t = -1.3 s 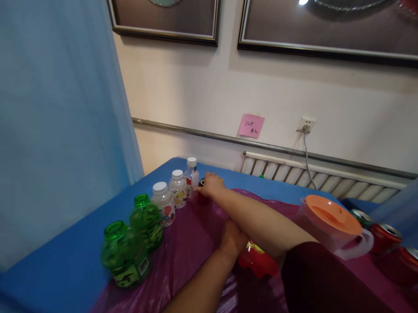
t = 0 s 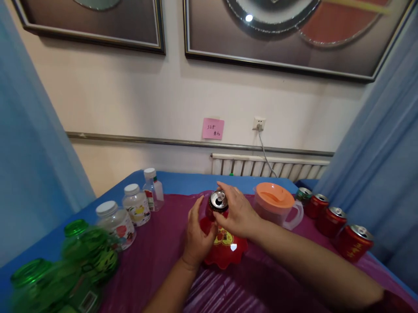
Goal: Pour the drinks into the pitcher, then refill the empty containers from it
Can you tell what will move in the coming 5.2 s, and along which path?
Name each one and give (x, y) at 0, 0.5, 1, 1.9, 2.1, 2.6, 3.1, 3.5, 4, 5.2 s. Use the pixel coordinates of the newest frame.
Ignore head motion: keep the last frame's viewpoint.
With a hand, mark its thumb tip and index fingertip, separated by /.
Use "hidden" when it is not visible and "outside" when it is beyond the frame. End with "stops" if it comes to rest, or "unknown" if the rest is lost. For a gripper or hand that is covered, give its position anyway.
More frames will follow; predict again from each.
red drink can with dark rim: (217, 206) (219, 220) (222, 224) (228, 229) (226, 227) (220, 217) (220, 217) (222, 218) (223, 220) (227, 223)
clear pitcher with orange lid: (272, 205) (272, 205) (272, 205) (272, 205) (272, 205) (272, 205) (271, 212) (270, 211) (273, 212) (263, 220)
left hand: (215, 220)/(202, 200) (224, 228)/(214, 207) (225, 229)/(219, 212) (231, 237)/(223, 211) (231, 235)/(221, 210) (226, 227)/(217, 208) (226, 227)/(219, 212) (226, 230)/(217, 210) (226, 232)/(219, 213) (230, 238)/(223, 217)
right hand: (217, 211)/(215, 184) (222, 231)/(223, 200) (218, 232)/(230, 207) (227, 239)/(233, 208) (233, 239)/(239, 206) (307, 214)/(313, 207) (300, 204)/(296, 212) (294, 198)/(297, 211) (292, 189)/(298, 199) (266, 191)/(281, 200)

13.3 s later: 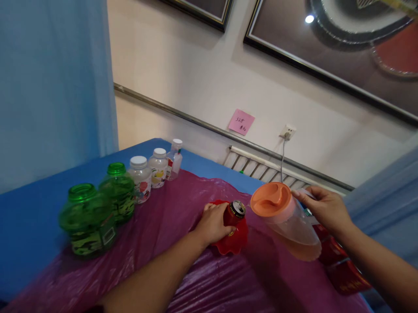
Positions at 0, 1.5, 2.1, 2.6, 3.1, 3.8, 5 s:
red drink can with dark rim: (234, 215) (235, 215) (235, 216) (235, 216) (235, 215) (231, 209) (245, 223)
clear pitcher with orange lid: (285, 220) (286, 221) (286, 221) (284, 223) (276, 221) (271, 205) (281, 204)
left hand: (235, 231)/(233, 211) (235, 232)/(233, 211) (235, 231)/(233, 212) (235, 231)/(234, 212) (235, 232)/(234, 211) (232, 222)/(229, 203) (235, 232)/(244, 212)
right hand: (292, 191)/(305, 204) (292, 193)/(303, 204) (292, 192)/(304, 205) (290, 193)/(305, 207) (290, 196)/(300, 210) (299, 198)/(297, 210) (237, 233)/(249, 212)

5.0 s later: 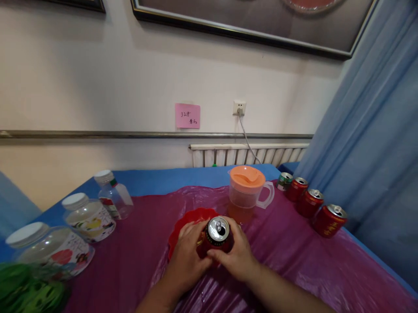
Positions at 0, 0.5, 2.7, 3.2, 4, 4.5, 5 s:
red drink can with dark rim: (215, 237) (261, 224) hidden (357, 248) stops
green plastic bottle: hidden hidden outside (136, 232) (198, 227) (192, 221) (196, 220)
left hand: (210, 251)/(212, 223) (212, 240)/(209, 218) (197, 243)/(201, 227) (196, 234)/(197, 226) (204, 236)/(193, 216) (201, 230)/(191, 215) (202, 229)/(191, 214)
right hand: (210, 253)/(217, 221) (255, 234)/(265, 210) unknown

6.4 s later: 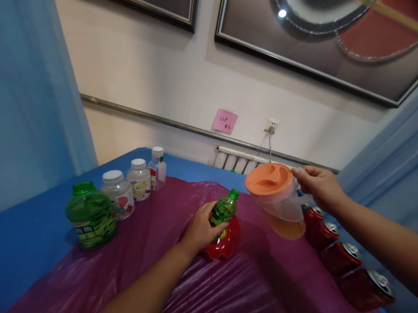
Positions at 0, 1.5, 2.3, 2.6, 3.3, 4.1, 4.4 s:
right hand: (291, 169)/(303, 183) (278, 169)/(292, 179) (280, 168)/(291, 176) (281, 166)/(293, 176) (282, 166)/(298, 174) (283, 165)/(298, 176) (282, 165)/(293, 175)

